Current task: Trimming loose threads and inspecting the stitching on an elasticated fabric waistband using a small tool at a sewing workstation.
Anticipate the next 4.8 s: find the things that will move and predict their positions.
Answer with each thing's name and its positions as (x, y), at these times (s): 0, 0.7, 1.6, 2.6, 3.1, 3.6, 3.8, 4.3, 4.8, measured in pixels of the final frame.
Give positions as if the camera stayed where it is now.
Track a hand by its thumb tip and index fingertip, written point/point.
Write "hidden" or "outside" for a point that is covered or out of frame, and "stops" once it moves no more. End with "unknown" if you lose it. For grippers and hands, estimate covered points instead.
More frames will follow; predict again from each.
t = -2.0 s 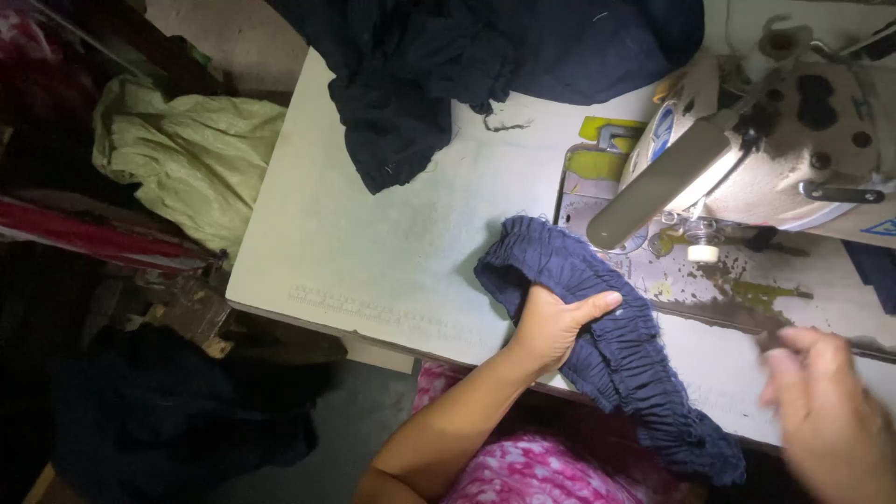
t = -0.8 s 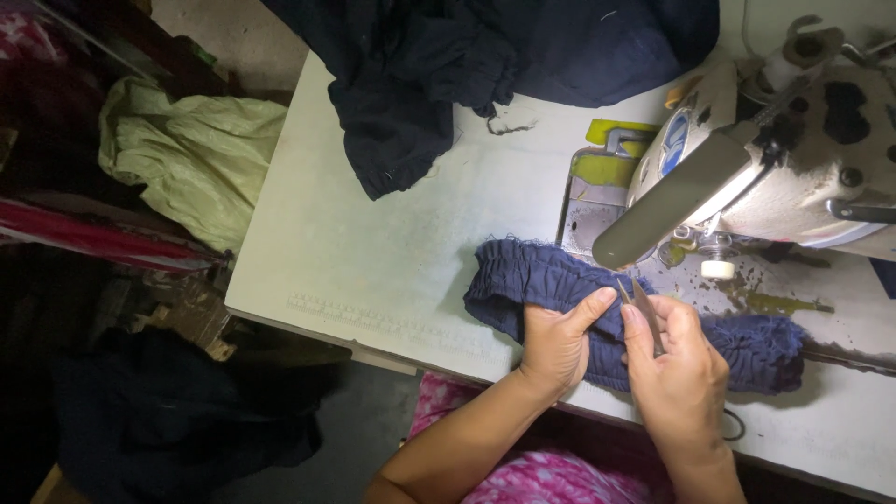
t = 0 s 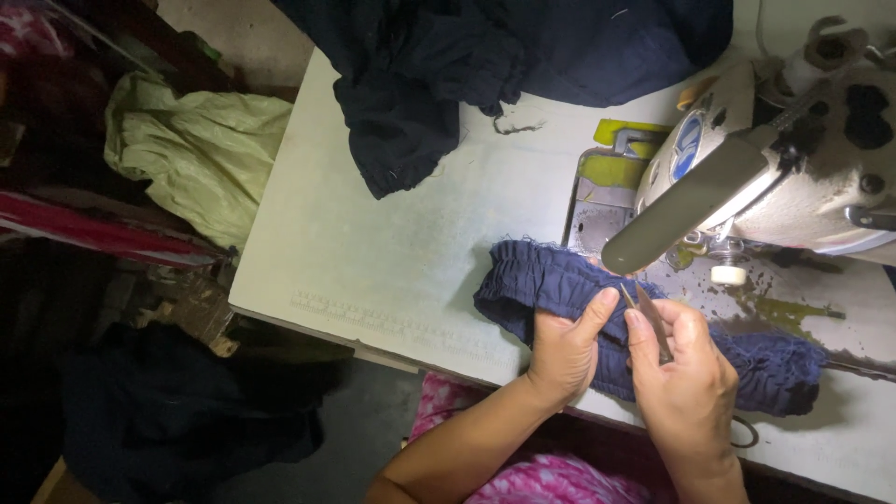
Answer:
navy elasticated waistband: (613, 333) (614, 334) (631, 337) (636, 337) (623, 341) (625, 343) (626, 344) (619, 341) (627, 340)
metal scissors: (655, 322) (655, 318) (697, 321) (684, 305) (664, 322) (666, 323) (667, 323) (661, 333) (687, 332)
left hand: (611, 290)/(599, 270) (602, 286)/(603, 259) (616, 292)/(605, 275) (623, 293)/(617, 281) (624, 293)/(625, 278) (625, 294)/(623, 278) (629, 294)/(629, 276) (620, 297)/(621, 275) (593, 316)/(624, 315)
right hand: (633, 321)/(655, 310) (634, 310)/(653, 303) (667, 312)/(668, 303) (688, 313)/(677, 310) (648, 327)/(659, 317) stops

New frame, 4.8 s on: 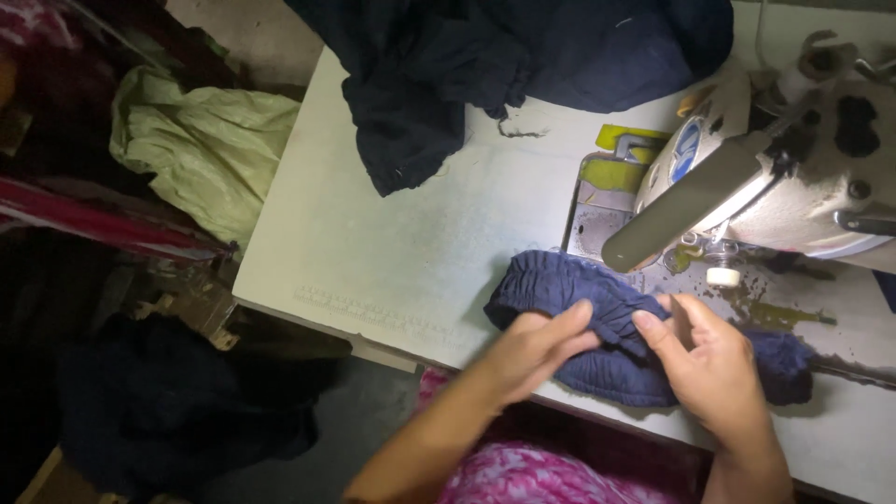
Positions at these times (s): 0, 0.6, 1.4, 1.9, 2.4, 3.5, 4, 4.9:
navy elasticated waistband: (623, 333) (623, 340) (621, 340) (612, 332) (618, 338) (604, 306) (613, 307) (621, 302)
metal scissors: (682, 328) (691, 330) (661, 325) (649, 317) (657, 326) hidden (797, 367) (797, 367)
left hand: (591, 307)/(621, 310) (602, 284)/(608, 289) (611, 307)/(610, 294) (607, 282)/(602, 294) (602, 289)/(601, 301) (548, 381)/(546, 365) (563, 373)/(573, 363) (610, 330)/(581, 328)
right hand: (643, 320)/(652, 310) (646, 319)/(660, 311) (641, 325)/(654, 313) (631, 316)/(642, 309) (641, 333)/(647, 323) (704, 316)/(713, 314) (601, 356)/(591, 340) (616, 337)/(639, 312)

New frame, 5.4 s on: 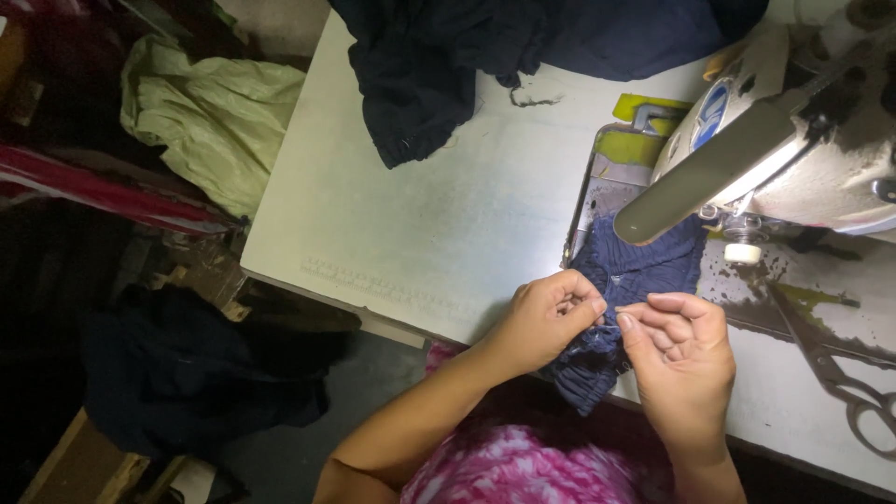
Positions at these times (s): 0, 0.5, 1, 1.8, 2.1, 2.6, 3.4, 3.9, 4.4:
navy elasticated waistband: (627, 291) (629, 297) (631, 297) (629, 304) (635, 302) (638, 303) stops
left hand: (601, 306)/(598, 316) (609, 321)/(607, 321) (611, 312)/(605, 305) (604, 319)/(601, 313) (606, 322)/(606, 323) (612, 314)/(612, 331) (612, 317)/(605, 325) (611, 314)/(606, 319) (615, 316)/(610, 318)
right hand: (624, 322)/(657, 305) (635, 323)/(633, 315) (626, 324)/(627, 317) (643, 318)/(632, 309) (629, 332)/(627, 323) (644, 322)/(640, 313) (628, 332)/(633, 326) (627, 320)/(628, 316) (628, 341)/(639, 323)

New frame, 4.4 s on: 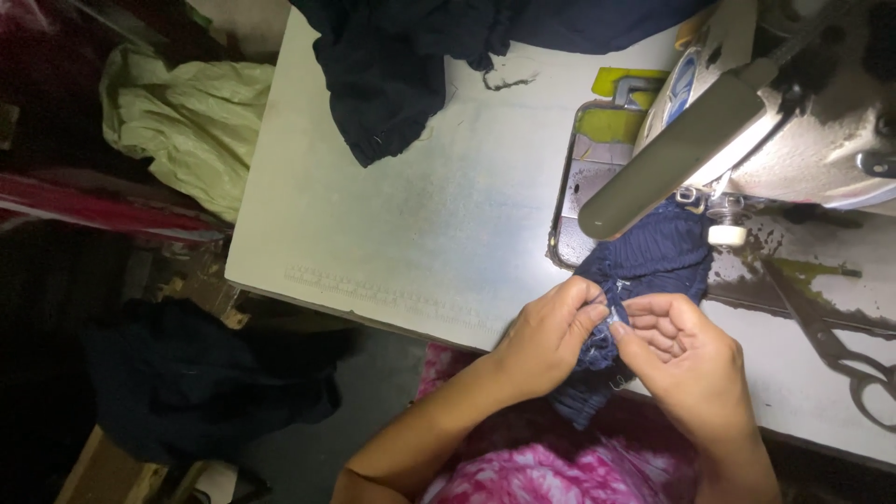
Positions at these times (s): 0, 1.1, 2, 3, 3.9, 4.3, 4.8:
navy elasticated waistband: (630, 291) (667, 317) (677, 313) (673, 305) (678, 309) (676, 304) (679, 320)
metal scissors: (820, 339) (717, 342) (690, 342) (692, 349) (711, 341) (705, 342) (706, 351)
left hand: (600, 309)/(595, 311) (642, 324)/(636, 334) (655, 335)/(641, 344) (634, 336)/(620, 336) (650, 346)/(641, 348) (641, 327)/(632, 323) (645, 334)/(644, 333)
right hand: (616, 332)/(628, 313) (720, 359)/(726, 338) (677, 346)/(698, 355) (661, 336)/(662, 333) (673, 334)/(671, 336) (663, 331)/(665, 323) (732, 324)/(703, 307)

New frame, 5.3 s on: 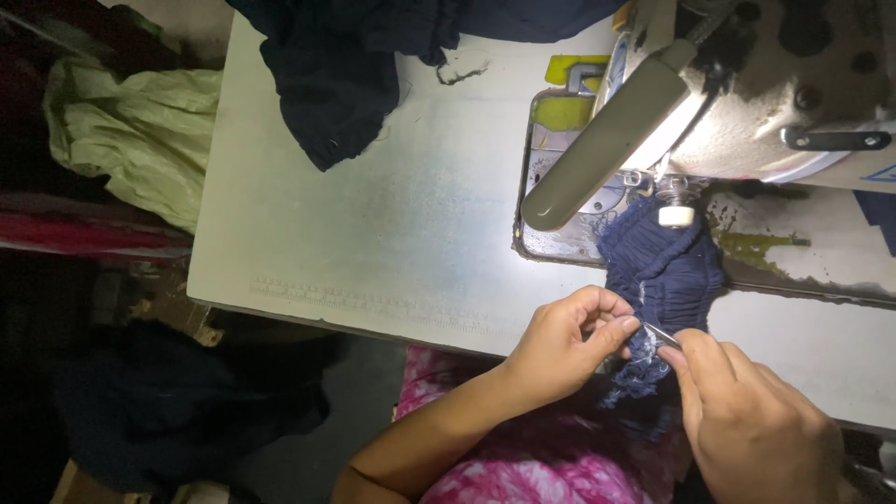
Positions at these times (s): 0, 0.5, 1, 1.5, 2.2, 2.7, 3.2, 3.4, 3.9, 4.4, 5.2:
navy elasticated waistband: (658, 305) (664, 295) (668, 301) (661, 304) (552, 336) (583, 296) (579, 285) (580, 285) (619, 278) (577, 274) (567, 278)
metal scissors: (666, 339) (682, 323) (696, 344) (707, 348) (789, 362) (789, 362) (789, 362) (789, 362) (789, 362) (681, 335) (578, 256)
left hand: (634, 323)/(631, 325) (645, 332)/(635, 313) (654, 335)/(638, 311) (609, 320)/(606, 294) (496, 351)/(494, 347) (522, 293)/(529, 273) (520, 259)/(541, 255) (537, 258)/(553, 256) (559, 241)/(567, 234) (550, 233)/(560, 236) (557, 263)/(561, 240)
right hand: (672, 342)/(690, 348) (673, 332)/(691, 317) (690, 352)/(709, 341) (686, 358)/(700, 336) (554, 373)/(558, 317) (612, 295)/(615, 291) (610, 269)/(607, 253) (602, 268)/(600, 243) (840, 339)/(844, 308) (598, 277)/(591, 243) (597, 279)/(605, 266)

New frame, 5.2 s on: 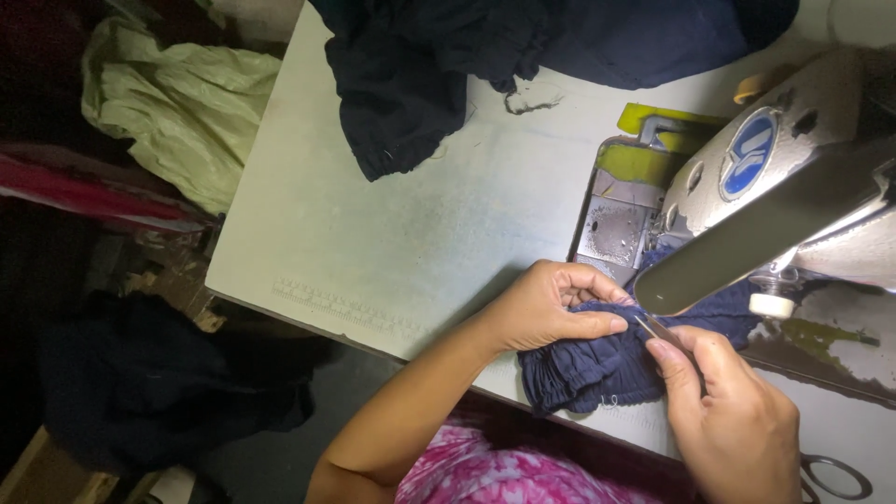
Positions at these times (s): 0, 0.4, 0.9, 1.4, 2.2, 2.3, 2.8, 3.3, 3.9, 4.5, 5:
navy elasticated waistband: (630, 347) (626, 346) (633, 340) (668, 341) (670, 344) (675, 348) (652, 340) (667, 343) (663, 337) (667, 332) (665, 327)
metal scissors: (666, 337) (663, 331) (675, 378) (655, 371) (677, 364) (739, 367) (877, 459) stops
left hand: (622, 329)/(627, 305) (628, 325)/(625, 307) (588, 330)/(596, 319) (600, 364)/(592, 367) (598, 360)/(589, 367) (591, 369)/(584, 373) (627, 380)/(654, 362) (602, 370)/(596, 375) (577, 359)/(572, 380) (588, 341)/(581, 365) (592, 356)/(579, 376)
right hand: (661, 353)/(670, 340) (656, 344)/(663, 327) (638, 355)/(642, 343) (675, 379)/(666, 378) (684, 383)/(696, 365) (741, 373)/(754, 368) (662, 361)/(645, 349) (651, 372)/(636, 372) (625, 365)/(623, 359) (632, 368)/(630, 351) (634, 349)/(632, 351)

